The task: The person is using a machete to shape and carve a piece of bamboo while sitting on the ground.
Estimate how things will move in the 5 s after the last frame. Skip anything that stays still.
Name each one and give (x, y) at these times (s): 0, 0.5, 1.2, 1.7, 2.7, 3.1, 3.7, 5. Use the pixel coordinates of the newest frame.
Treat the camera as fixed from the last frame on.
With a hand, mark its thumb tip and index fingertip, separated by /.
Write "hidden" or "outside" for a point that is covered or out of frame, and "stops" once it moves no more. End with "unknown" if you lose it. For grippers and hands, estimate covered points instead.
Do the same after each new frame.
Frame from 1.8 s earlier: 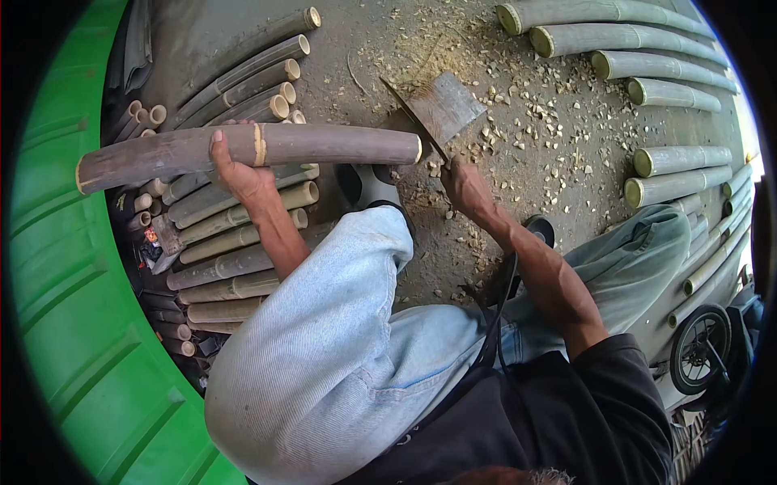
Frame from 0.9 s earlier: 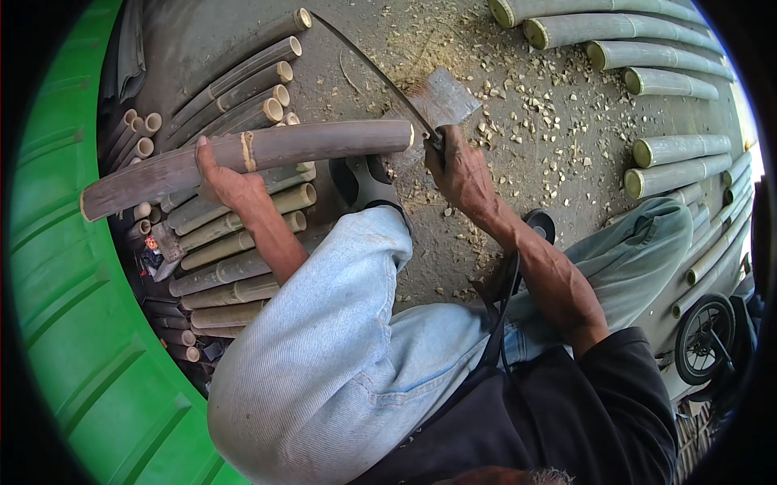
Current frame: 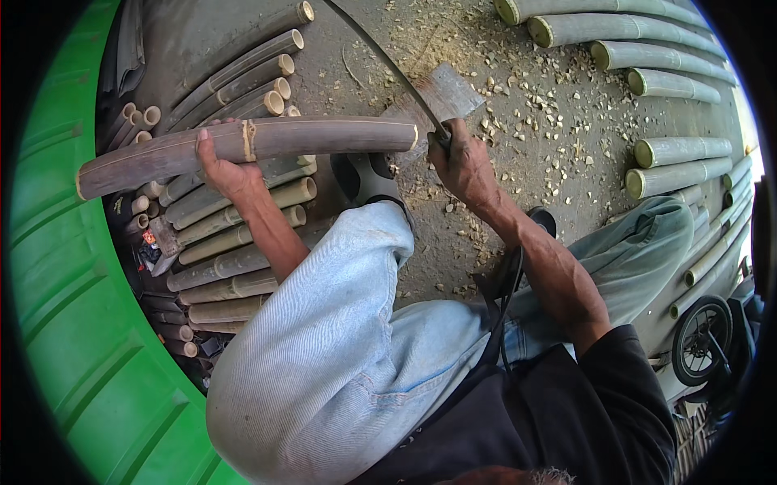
machete with black handle: (402, 78) (404, 110) (419, 126) (414, 120) (424, 125) (416, 118) (401, 86) (415, 123)
left hand: (203, 133)/(210, 125) (205, 137)/(215, 120) (204, 124)/(204, 124) stops
right hand: (434, 149)/(446, 142) (435, 157)/(446, 153) (441, 164)/(456, 163) (442, 164)/(457, 162) (449, 164)/(460, 165) (443, 161)/(454, 159) (437, 152)/(449, 145) (441, 167)/(453, 162)

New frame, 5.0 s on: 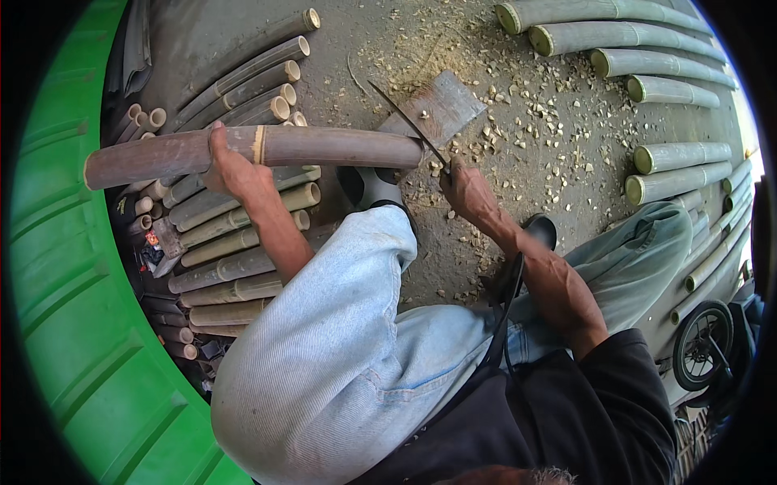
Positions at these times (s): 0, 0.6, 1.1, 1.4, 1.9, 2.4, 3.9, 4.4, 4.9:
machete with black handle: (418, 131) (410, 87) (404, 91) (416, 127) (431, 132) (422, 129) (447, 117) (428, 125) (427, 130)
short brown bamboo tube: (255, 145) (254, 147) (255, 149) (255, 145) (253, 153) (250, 163) (240, 209) stops
left hand: (215, 125)/(217, 124) (216, 137)/(223, 129) (217, 130)/(217, 131) (216, 127)/(218, 128) (211, 138)/(219, 130) (211, 163)/(221, 144) (246, 200)/(224, 217) (387, 175)/(376, 156) (374, 167)/(365, 155)
right hand: (443, 174)/(455, 170) (442, 157)/(452, 150) (440, 160)/(451, 153) (439, 177)/(452, 173) (456, 172)/(465, 173) (442, 169)/(454, 168) (460, 161)/(472, 161) (450, 167)/(459, 169) (446, 166)/(454, 167)

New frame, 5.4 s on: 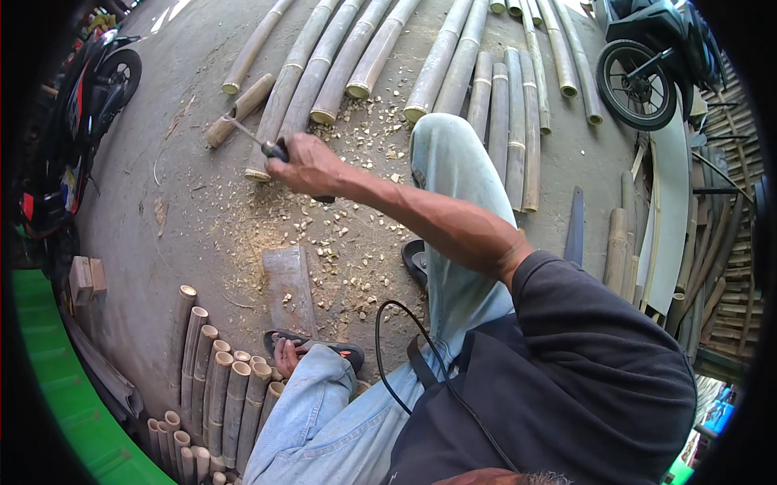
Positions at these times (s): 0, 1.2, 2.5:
machete with black handle: (261, 143) (549, 226) (549, 226)
left hand: (286, 341)/(282, 337) (289, 330)/(289, 303) (266, 324)/(260, 295)
right hand: (274, 165)/(285, 167) (547, 258)/(557, 256) (514, 199)/(514, 206)

